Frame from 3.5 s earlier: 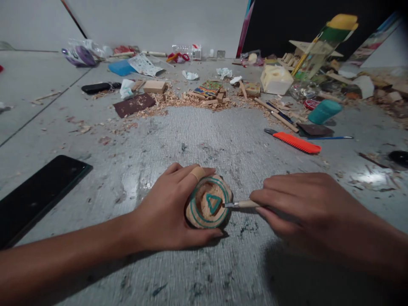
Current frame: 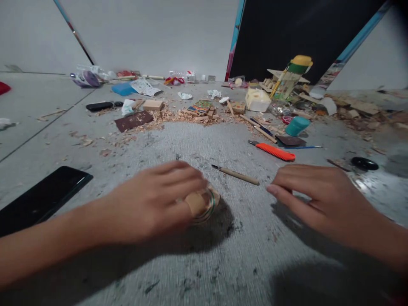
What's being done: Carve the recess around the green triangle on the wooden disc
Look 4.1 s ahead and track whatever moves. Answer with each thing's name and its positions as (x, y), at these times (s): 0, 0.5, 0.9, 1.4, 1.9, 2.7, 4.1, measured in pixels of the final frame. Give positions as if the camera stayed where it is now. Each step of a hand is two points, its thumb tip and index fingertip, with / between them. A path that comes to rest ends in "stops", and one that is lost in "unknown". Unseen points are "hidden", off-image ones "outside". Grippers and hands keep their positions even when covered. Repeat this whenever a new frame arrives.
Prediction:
wooden-handled carving chisel: (236, 174) (236, 173) (240, 172) (242, 165) (246, 165) (228, 198) (210, 196)
black smartphone: (42, 198) (31, 194) (23, 191) stops
right hand: (269, 190)/(276, 200) (248, 179)/(241, 173) (250, 174)/(243, 175) (250, 171)/(248, 173) (256, 170)/(253, 173) (239, 200)/(230, 195) (228, 204)/(232, 210)

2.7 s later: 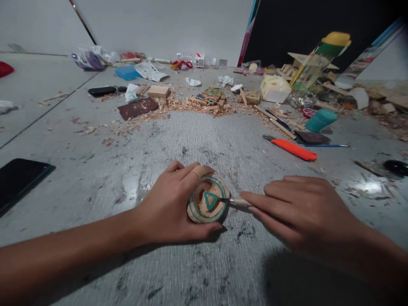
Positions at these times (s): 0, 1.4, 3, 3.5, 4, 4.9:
wooden-handled carving chisel: (242, 203) (223, 200) (244, 190) (237, 194) (239, 197) (239, 205)
left hand: (222, 233)/(215, 177) (220, 225)/(211, 179) (218, 226)/(212, 176) (218, 226)/(212, 178) (219, 231)/(215, 178) (223, 225)/(209, 172)
right hand: (255, 205)/(243, 197) (244, 211)/(247, 217) (246, 190)/(249, 196) (242, 192)/(256, 203) (240, 201)/(239, 208) (242, 206)/(239, 219)

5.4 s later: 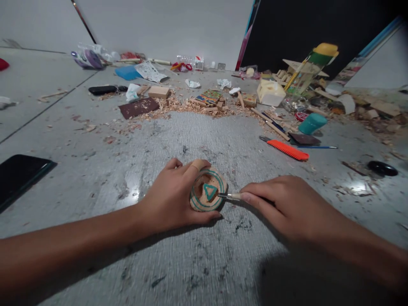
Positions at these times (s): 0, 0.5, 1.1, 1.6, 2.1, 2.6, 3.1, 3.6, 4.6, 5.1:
wooden-handled carving chisel: (240, 198) (237, 202) (238, 199) (238, 200) (247, 188) (237, 193) (237, 191) (235, 192) (242, 183) (236, 191)
left hand: (220, 218)/(210, 170) (222, 218)/(209, 174) (222, 219)/(209, 177) (225, 218)/(209, 176) (210, 205)/(216, 167) (210, 204)/(218, 166) (209, 203)/(216, 163) (209, 200)/(217, 163) (205, 198)/(215, 160) (208, 199)/(215, 160)
right hand: (240, 196)/(241, 208) (238, 203)/(232, 213) (239, 199)/(241, 212) (242, 201)/(234, 209) (252, 193)/(247, 190) (243, 195)/(236, 191) (242, 195)/(236, 190) (240, 196)/(234, 191) (254, 191)/(244, 182) (248, 194)/(239, 190)

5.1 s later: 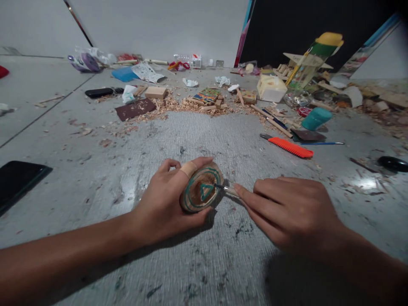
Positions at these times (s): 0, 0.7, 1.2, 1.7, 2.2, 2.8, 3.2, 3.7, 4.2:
wooden disc with green triangle: (202, 188) (200, 179) (200, 180) (206, 181) (205, 192) (207, 192) (204, 190) (204, 192) (204, 194)
wooden-handled carving chisel: (235, 194) (238, 186) (244, 178) (235, 197) (234, 205) (234, 209) (231, 208) (236, 204) (233, 210)
left hand: (206, 203)/(211, 161) (207, 199)/(205, 153) (211, 203)/(209, 154) (217, 211)/(213, 156) (214, 220)/(213, 169) (216, 220)/(212, 174) (214, 217)/(209, 171) (215, 221)/(206, 174) (215, 222)/(207, 174)
right hand: (248, 198)/(238, 193) (251, 192)/(237, 183) (252, 185)/(244, 180) (244, 199)/(233, 195) (245, 203)/(234, 202) (242, 210)/(232, 207) (241, 212)/(230, 205) (246, 205)/(234, 201) (242, 212)/(231, 207)

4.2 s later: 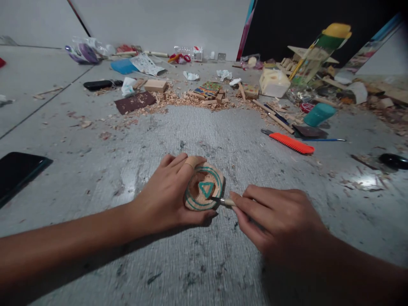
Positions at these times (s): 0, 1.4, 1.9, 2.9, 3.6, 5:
wooden disc with green triangle: (204, 187) (202, 184) (203, 187) (202, 185) (210, 197) (211, 196)
wooden-handled carving chisel: (232, 203) (234, 196) (234, 194) (244, 177) (248, 227) (247, 223)
left hand: (214, 214)/(207, 168) (214, 210)/(202, 165) (211, 213)/(207, 165) (212, 210)/(208, 158) (223, 222)/(219, 165) (224, 219)/(217, 164)
right hand: (241, 205)/(230, 200) (241, 197)/(231, 194) (242, 195)/(232, 194) (244, 185)/(239, 181) (230, 204)/(224, 205) (233, 204)/(227, 208)

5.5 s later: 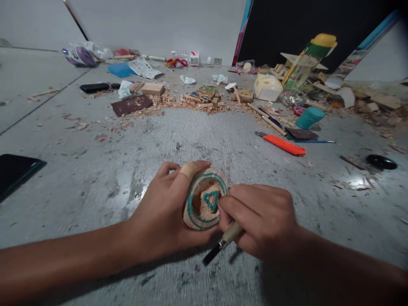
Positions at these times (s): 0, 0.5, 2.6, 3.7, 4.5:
wooden disc with green triangle: (206, 200) (203, 195) (182, 164) (201, 218) (201, 220)
wooden-handled carving chisel: (230, 235) (248, 203) (242, 204) (234, 204) (231, 198)
left hand: (218, 221)/(212, 168) (215, 223)/(209, 163) (181, 179)/(202, 145) (209, 250)/(212, 196) (208, 259)/(208, 198)
right hand: (227, 208)/(221, 212) (243, 186)/(234, 185) (246, 198)/(229, 194) (245, 203)/(241, 206) (237, 199)/(227, 194)

